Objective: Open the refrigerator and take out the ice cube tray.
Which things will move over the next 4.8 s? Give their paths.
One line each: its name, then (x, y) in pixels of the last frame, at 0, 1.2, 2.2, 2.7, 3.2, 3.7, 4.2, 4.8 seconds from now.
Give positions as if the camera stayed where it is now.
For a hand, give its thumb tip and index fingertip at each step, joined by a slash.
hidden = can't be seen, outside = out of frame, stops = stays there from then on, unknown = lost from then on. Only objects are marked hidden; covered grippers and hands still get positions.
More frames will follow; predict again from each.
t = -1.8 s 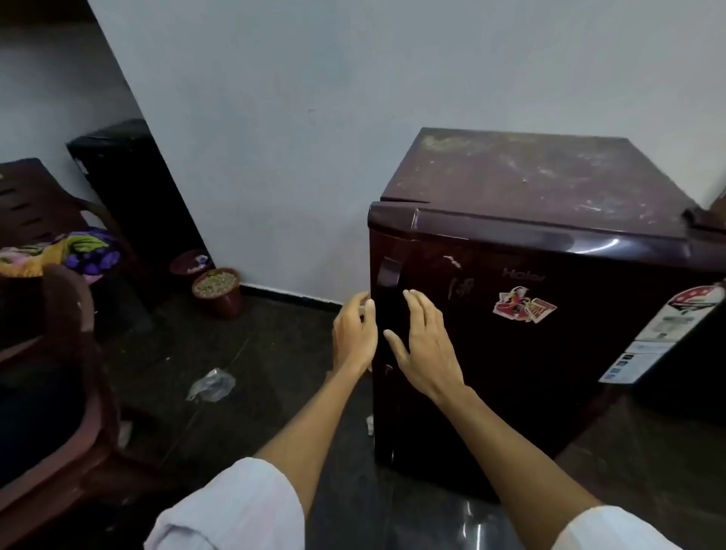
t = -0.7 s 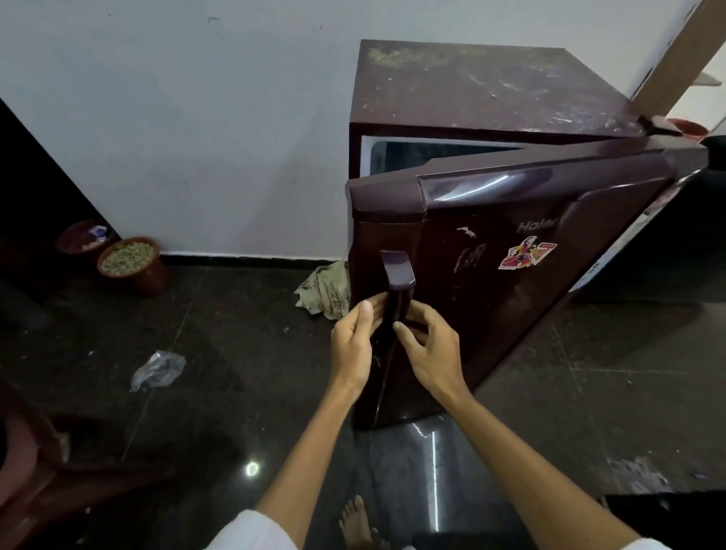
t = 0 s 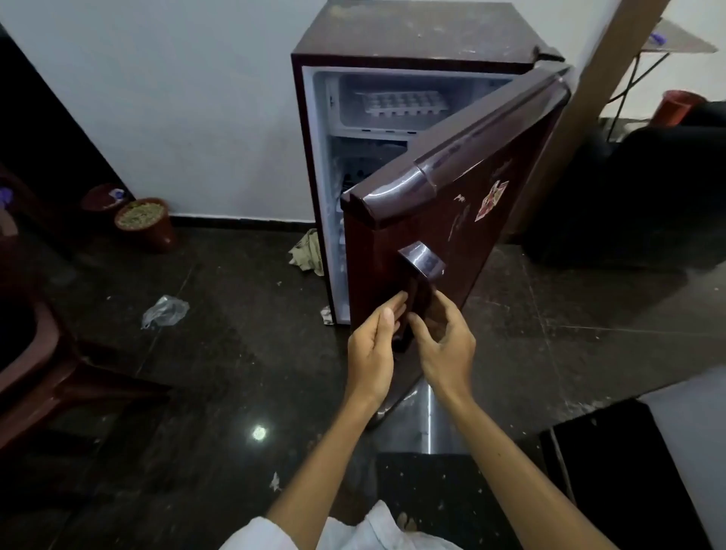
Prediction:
maroon refrigerator door: (448, 232) (543, 270) (597, 269) stops
left hand: (387, 310)/(402, 291) (580, 402)/(610, 374) (507, 359)/(500, 321) (409, 263)/(395, 236) (373, 165)/(363, 146) (377, 107)/(366, 93) (367, 104)/(367, 112) (360, 119)/(358, 116)
right hand: (412, 315)/(428, 289) (634, 397)/(682, 392) (513, 361)/(547, 338) (415, 263)/(444, 237) (397, 158)/(422, 135) (408, 109)/(428, 91) (416, 104)/(433, 100) (431, 109)/(433, 109)

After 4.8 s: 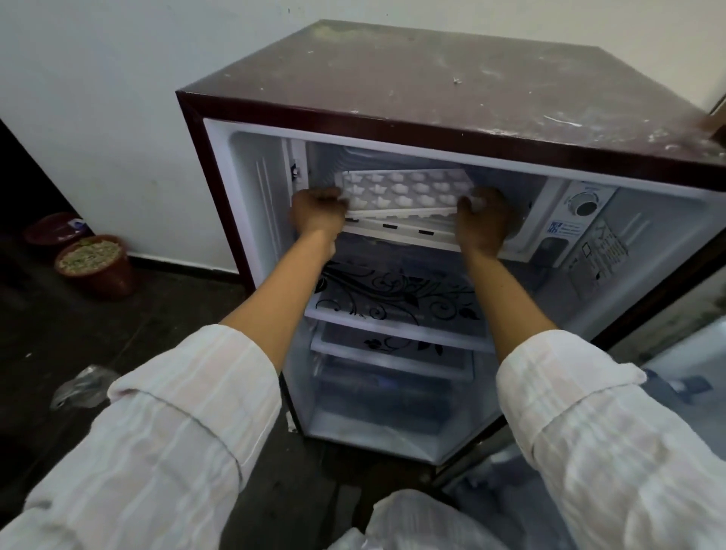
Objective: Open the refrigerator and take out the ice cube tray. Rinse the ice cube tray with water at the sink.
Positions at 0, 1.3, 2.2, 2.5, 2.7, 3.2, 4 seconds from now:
white ice cube tray: (405, 192) (296, 491) outside hidden hidden hidden hidden
left hand: (343, 201)/(341, 195) outside/(175, 514) outside unknown
right hand: (466, 199)/(469, 196) (405, 465)/(406, 456) outside outside unknown

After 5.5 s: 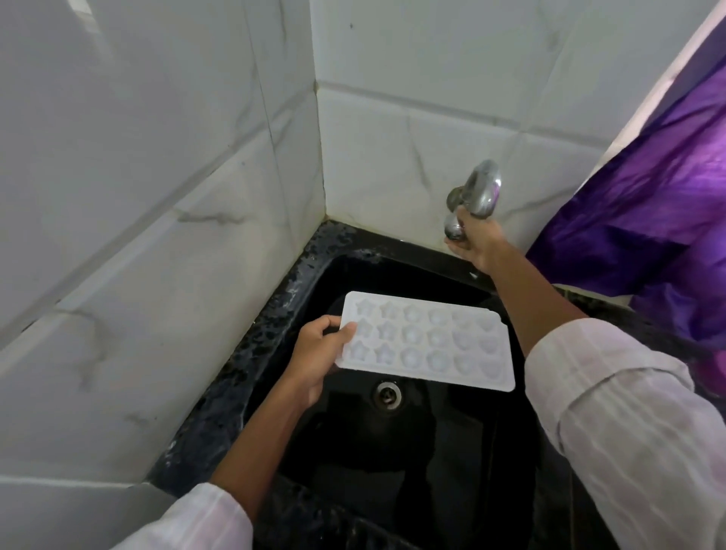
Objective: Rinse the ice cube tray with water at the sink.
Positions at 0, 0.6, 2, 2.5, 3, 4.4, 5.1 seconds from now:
white ice cube tray: (425, 340) (424, 319) (410, 314) (393, 310) (397, 317) (393, 313) (389, 302)
left hand: (352, 325)/(357, 329) (354, 312)/(358, 314) (341, 309)/(347, 310) (322, 312)/(327, 314) (328, 314)/(334, 314) (325, 321)/(328, 322) (327, 315)/(328, 316)
right hand: (451, 213)/(456, 219) (450, 214)/(458, 220) (445, 209)/(457, 220) (464, 253)/(446, 276) (444, 284)/(448, 290) (434, 271)/(449, 278) (446, 284)/(439, 279)

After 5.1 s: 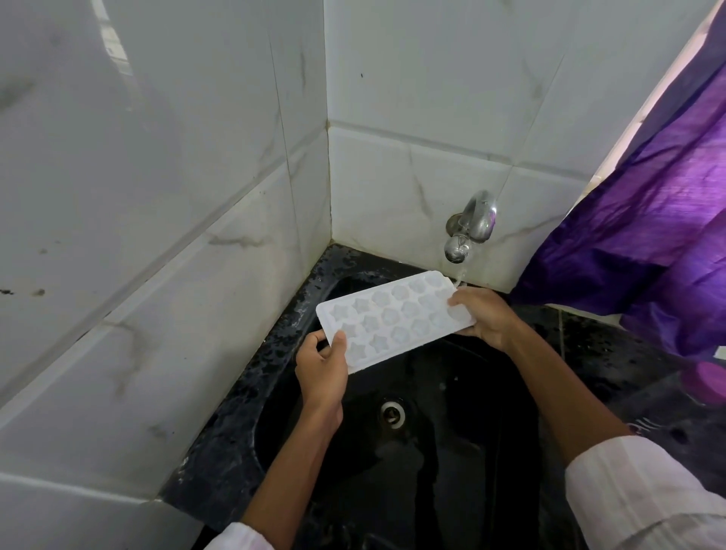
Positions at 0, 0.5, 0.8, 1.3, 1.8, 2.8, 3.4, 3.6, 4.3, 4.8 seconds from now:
left hand: (338, 332)/(339, 333) (346, 336)/(347, 337) (347, 334)/(347, 336) (349, 338)/(348, 339) (345, 339)/(344, 340) (357, 344)/(354, 346) (356, 348)/(352, 349) (355, 350)/(351, 349) (344, 346)/(345, 343) (346, 347)/(348, 344)
right hand: (448, 303)/(441, 298) (440, 293)/(446, 296) (439, 287)/(444, 295) (439, 291)/(449, 298) (441, 287)/(435, 290) (449, 303)/(443, 293) (447, 303)/(442, 292) (448, 305)/(442, 294) (440, 305)/(434, 294) (431, 327)/(424, 305)

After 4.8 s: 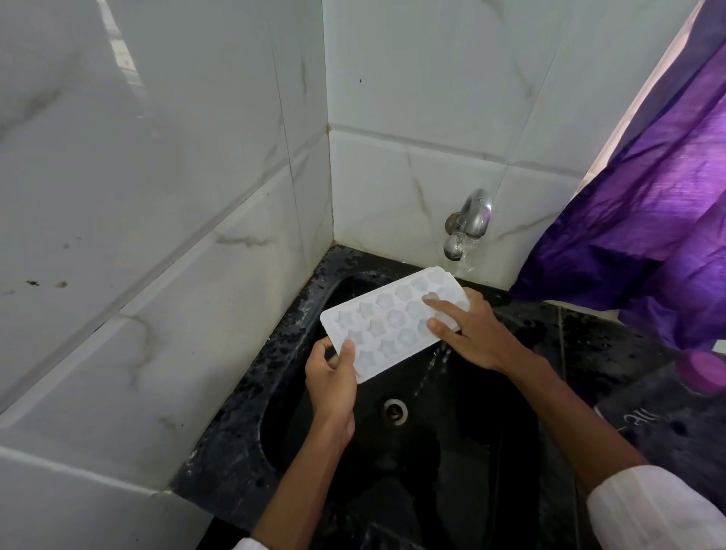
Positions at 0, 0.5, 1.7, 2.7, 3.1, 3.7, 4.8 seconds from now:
white ice cube tray: (395, 322) (398, 323) (403, 335) (407, 335) (415, 327) (417, 324) (424, 322)
left hand: (348, 341)/(350, 338) (351, 343)/(353, 339) (358, 349)/(357, 345) (365, 354)/(364, 350) (374, 344)/(373, 341) stops
right hand: (430, 321)/(424, 301) (429, 325)/(426, 300) (426, 327)/(438, 315) (431, 323)/(444, 311) (434, 308)/(444, 289) (474, 261)/(467, 285) (456, 251)/(459, 255)

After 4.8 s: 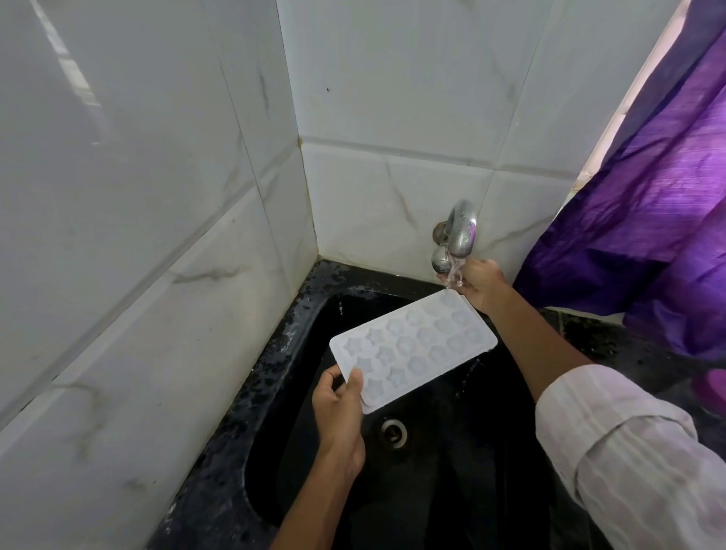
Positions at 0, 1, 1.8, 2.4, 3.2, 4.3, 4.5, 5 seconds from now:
white ice cube tray: (413, 348) (405, 343) (403, 339) (385, 344) (395, 328) (385, 328) (389, 332) (397, 334)
left hand: (358, 371)/(359, 367) (356, 366)/(356, 361) (366, 362)/(362, 357) (341, 358)/(342, 352) (349, 357)/(344, 357) (343, 363)/(339, 364) (348, 365)/(344, 365) (362, 370)/(355, 366)
right hand: (444, 265)/(449, 268) (465, 281)/(464, 280) (426, 339)/(438, 312) (418, 364)/(426, 338) (437, 337)/(443, 311) (410, 331)/(421, 309) (412, 332)/(429, 312) (420, 334)/(435, 312)

